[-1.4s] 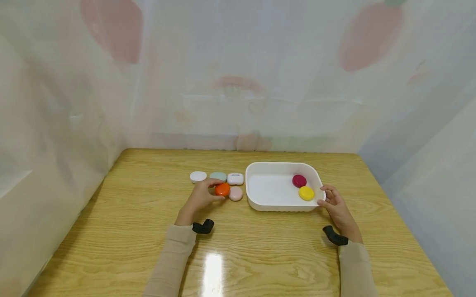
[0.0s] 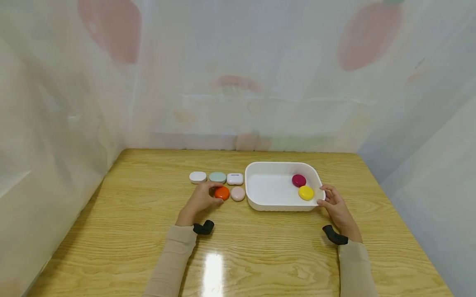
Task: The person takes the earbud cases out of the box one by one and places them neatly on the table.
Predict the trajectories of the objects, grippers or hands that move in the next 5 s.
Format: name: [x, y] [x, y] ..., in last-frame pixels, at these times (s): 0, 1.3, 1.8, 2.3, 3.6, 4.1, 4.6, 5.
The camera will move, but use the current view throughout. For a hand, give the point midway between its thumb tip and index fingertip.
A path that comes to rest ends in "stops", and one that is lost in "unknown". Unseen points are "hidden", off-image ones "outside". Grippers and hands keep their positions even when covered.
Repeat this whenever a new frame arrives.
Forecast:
round yellow earbud case: [306, 193] [306, 193] [306, 193] [306, 193] [305, 197] [303, 196] [298, 190] [288, 187]
left hand: [222, 195] [228, 187] [262, 191] [293, 195] [307, 198] [305, 197] [300, 191] [289, 189]

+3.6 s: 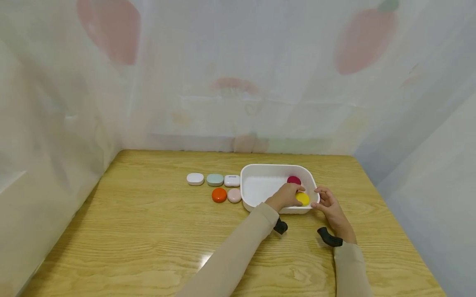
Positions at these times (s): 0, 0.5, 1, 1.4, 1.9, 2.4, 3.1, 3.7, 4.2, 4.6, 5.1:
round yellow earbud case: [303, 199] [301, 197] [295, 191] [286, 189] [264, 188] [248, 187] [217, 186] [206, 191] stops
left hand: [304, 199] [303, 199] [297, 193] [287, 190] [265, 189] [247, 189] [217, 187] [205, 192] [203, 195] [203, 195] [202, 190]

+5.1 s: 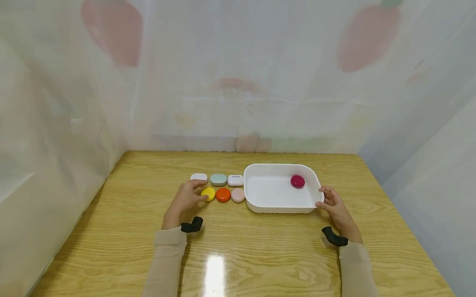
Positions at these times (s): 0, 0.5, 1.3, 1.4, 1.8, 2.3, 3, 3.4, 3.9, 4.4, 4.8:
round magenta earbud case: [297, 181] [297, 181] [297, 181] [297, 181] [297, 181] [298, 181] [301, 186] [304, 190] [304, 194] [297, 187] [287, 185]
left hand: [206, 190] [227, 186] [277, 188] [282, 188] [295, 186] [300, 183] [301, 189] [305, 191] [306, 196] [300, 188] [289, 186]

